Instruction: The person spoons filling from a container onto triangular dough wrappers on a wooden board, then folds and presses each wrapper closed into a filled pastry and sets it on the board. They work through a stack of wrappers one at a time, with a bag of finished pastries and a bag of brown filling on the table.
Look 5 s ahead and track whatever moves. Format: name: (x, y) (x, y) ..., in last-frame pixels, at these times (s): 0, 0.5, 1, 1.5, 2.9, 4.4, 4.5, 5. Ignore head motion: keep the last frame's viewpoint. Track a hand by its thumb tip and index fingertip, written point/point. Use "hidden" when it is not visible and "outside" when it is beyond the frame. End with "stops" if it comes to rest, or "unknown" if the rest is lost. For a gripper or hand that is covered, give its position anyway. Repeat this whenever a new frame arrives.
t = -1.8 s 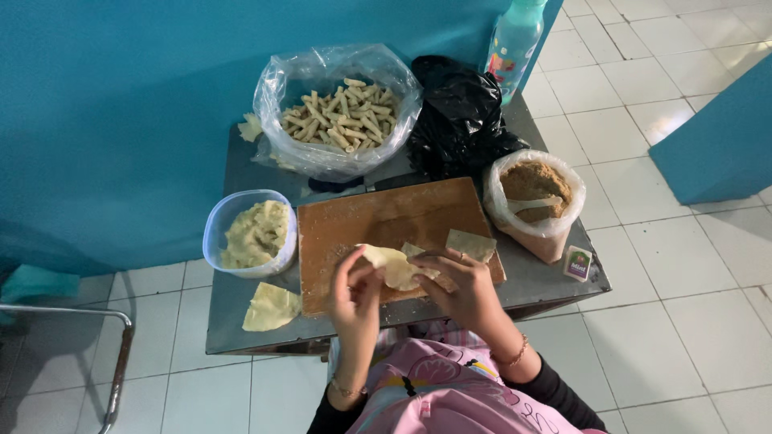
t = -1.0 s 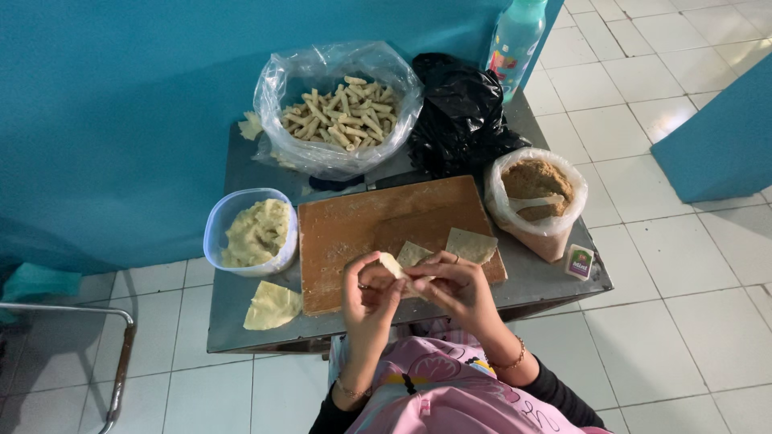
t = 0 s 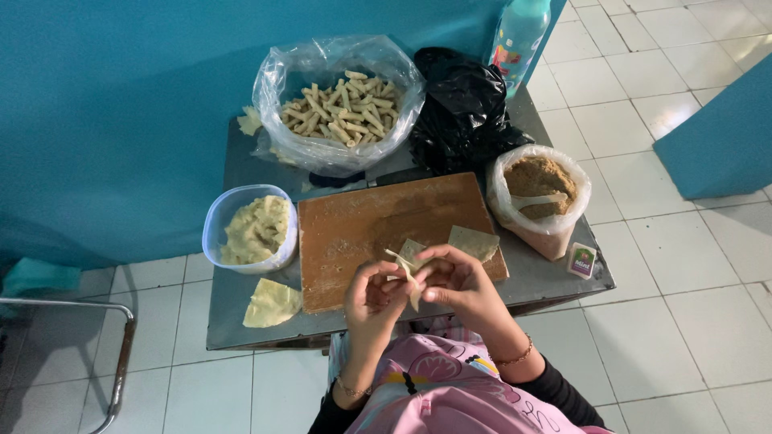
left hand: (408, 289)/(394, 268) (419, 290)/(406, 284) (407, 280)/(403, 281) (401, 281)/(394, 282) (402, 279)/(396, 262) (411, 279)/(396, 253) (404, 275)/(389, 250) (403, 272)/(390, 256)
right hand: (425, 295)/(419, 258) (423, 287)/(427, 243) (423, 284)/(426, 240) (425, 282)/(422, 241) (418, 282)/(420, 251) (420, 280)/(426, 258) (419, 278)/(427, 261) (406, 287)/(405, 261)

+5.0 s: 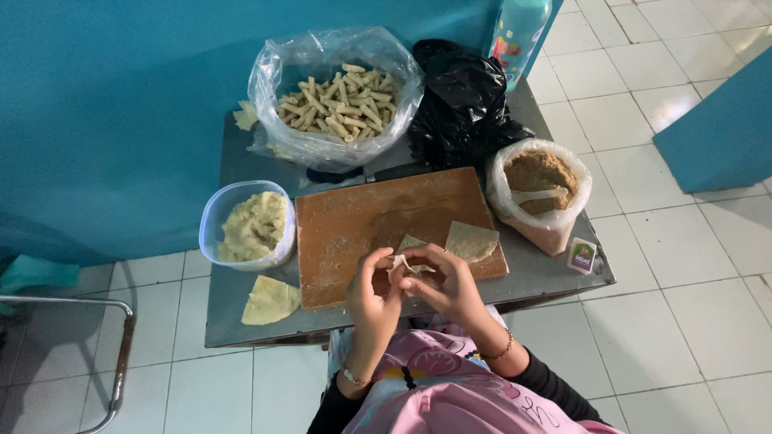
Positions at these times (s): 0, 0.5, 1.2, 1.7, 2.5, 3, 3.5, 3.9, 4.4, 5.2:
triangular dough wrapper: (397, 263) (378, 265) (330, 268) (373, 269) (354, 273) (339, 273) (330, 276) (326, 278) (331, 274) (354, 273)
triangular dough wrapper: (408, 265) (420, 255) (443, 234) (459, 236) (421, 204) (431, 207) stops
left hand: (402, 268)/(389, 251) (365, 263)/(358, 243) (309, 268)/(298, 260) (356, 256)/(354, 254) (319, 269)/(313, 262) (397, 292)/(394, 280) (392, 281)/(390, 274) (395, 288)/(390, 274) (387, 279)/(391, 273) (334, 293)/(334, 277)
right hand: (405, 283)/(405, 257) (437, 246)/(430, 247) (460, 234)/(459, 234) (471, 230)/(466, 232) (422, 220)/(421, 212) (488, 264)/(482, 254) (483, 263)/(479, 256) (482, 273)/(481, 261) (492, 272)/(487, 259) (435, 287)/(414, 279)

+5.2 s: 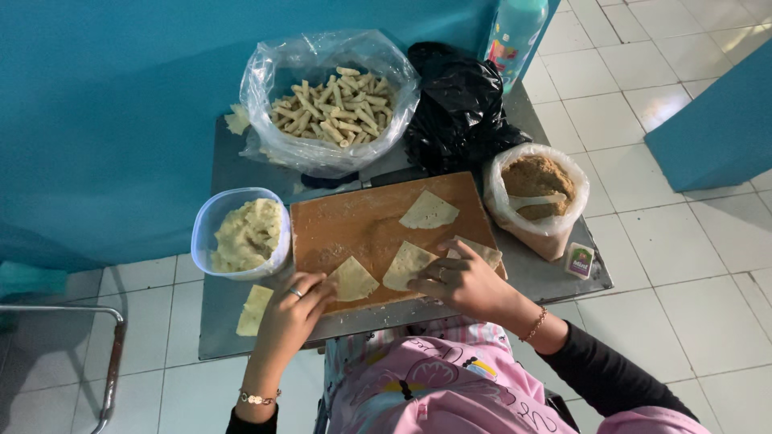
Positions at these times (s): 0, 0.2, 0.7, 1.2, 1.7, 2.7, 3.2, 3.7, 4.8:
triangular dough wrapper: (480, 252) (480, 252) (480, 252) (480, 252) (462, 257) (474, 262) stops
triangular dough wrapper: (408, 265) (406, 266) (398, 269) (399, 275) (403, 282) stops
triangular dough wrapper: (351, 281) (349, 281) (331, 289) stops
triangular dough wrapper: (428, 211) (428, 211) (428, 211) (428, 211) (428, 211) (440, 210) stops
stack of dough wrappers: (255, 311) (255, 311) (255, 311) (255, 311) (269, 309) (351, 282) (400, 275) (408, 284) (396, 280)
left hand: (330, 299)/(330, 284) (326, 291)/(322, 268) (313, 295)/(312, 266) (311, 295)/(305, 267) (268, 316)/(242, 319) (340, 283)/(326, 257) (397, 295)/(383, 264) (420, 318)/(397, 274) (391, 299)/(375, 291)
right hand: (433, 293)/(411, 284) (431, 294)/(408, 281) (424, 295)/(407, 281) (431, 297)/(409, 289) (460, 268)/(462, 252) (458, 210)/(467, 184) (400, 307)/(411, 278) (418, 309)/(422, 289) (427, 307)/(435, 301)

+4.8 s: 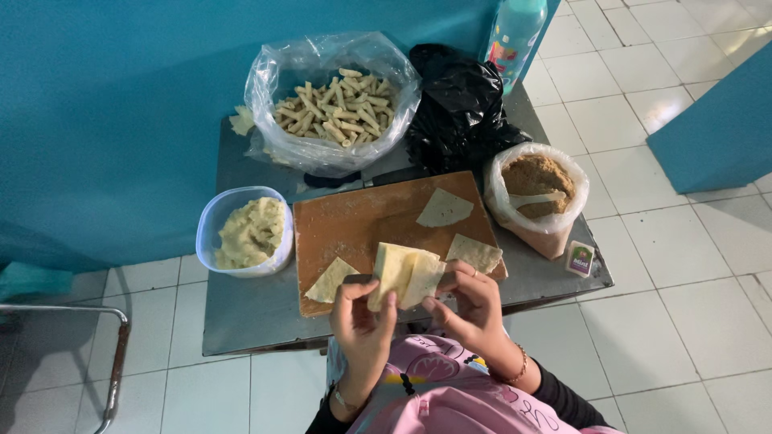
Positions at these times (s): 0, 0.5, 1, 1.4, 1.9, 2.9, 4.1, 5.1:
stack of dough wrappers: (397, 275) (375, 274) (305, 263) (299, 262) (317, 258) (377, 263) (379, 280) (389, 278)
triangular dough wrapper: (422, 280) (413, 277) (421, 271) (399, 245) (381, 224) stops
left hand: (392, 297)/(377, 289) (379, 303)/(354, 306) (295, 293)/(277, 299) (292, 289)/(269, 296) (308, 283)/(288, 284) (381, 305)/(373, 281) (405, 317)/(399, 310) (407, 319)/(409, 315)
right hand: (428, 305)/(436, 299) (436, 276)/(452, 259) (444, 287)/(418, 270) (414, 274)/(410, 266) (395, 216)/(394, 206) (389, 302)/(392, 267) (407, 297)/(410, 288) (414, 320)/(416, 299)

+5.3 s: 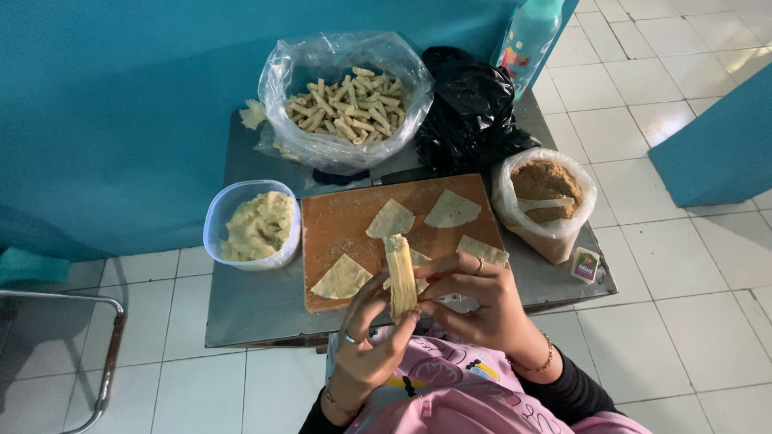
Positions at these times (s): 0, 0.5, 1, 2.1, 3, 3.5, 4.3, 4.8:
stack of dough wrappers: (401, 276) (393, 274) (394, 276) (357, 292) (268, 312) (268, 310) (267, 300) (267, 300)
triangular dough wrapper: hidden (404, 285) (419, 252) (396, 278) (359, 244) (340, 228) (346, 224) (349, 221)
left hand: (415, 317)/(419, 313) (391, 302)/(371, 296) (372, 285)/(361, 279) (338, 295)/(332, 294) (241, 311)/(242, 307) (241, 310)/(244, 305) (252, 294)/(234, 283) (270, 263)/(212, 246)
right hand: (425, 310)/(427, 299) (427, 290)/(425, 282) (453, 225)/(452, 232) (404, 270)/(404, 271) (339, 236)/(347, 221) (329, 213)/(324, 208) (276, 241)/(273, 232) (271, 258)/(263, 247)

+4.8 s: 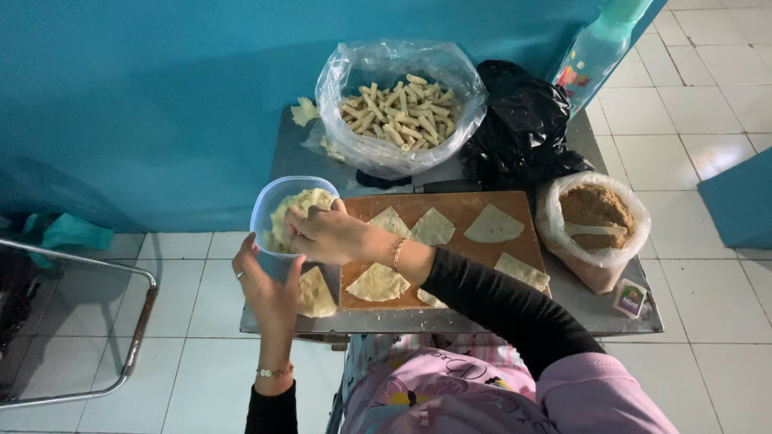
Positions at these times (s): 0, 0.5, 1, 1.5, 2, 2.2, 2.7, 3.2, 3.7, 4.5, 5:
left hand: (305, 257)/(253, 234) (305, 257)/(254, 235) (363, 274)/(358, 253) (394, 255)/(388, 229) (393, 255)/(393, 227) (392, 255)/(391, 224) (390, 247)/(390, 225) (432, 259)/(434, 232) (431, 258)/(435, 236) (432, 253)/(433, 232) (468, 262)/(480, 238)
right hand: (306, 253)/(299, 241) (298, 237)/(295, 232) (381, 199)/(380, 185) (408, 246)/(397, 227) (411, 236)/(389, 209) (406, 242)/(388, 215) (415, 220)/(400, 197) (447, 229)/(443, 210) (442, 240)/(431, 210) (453, 228)/(447, 197) (502, 220)/(500, 193)

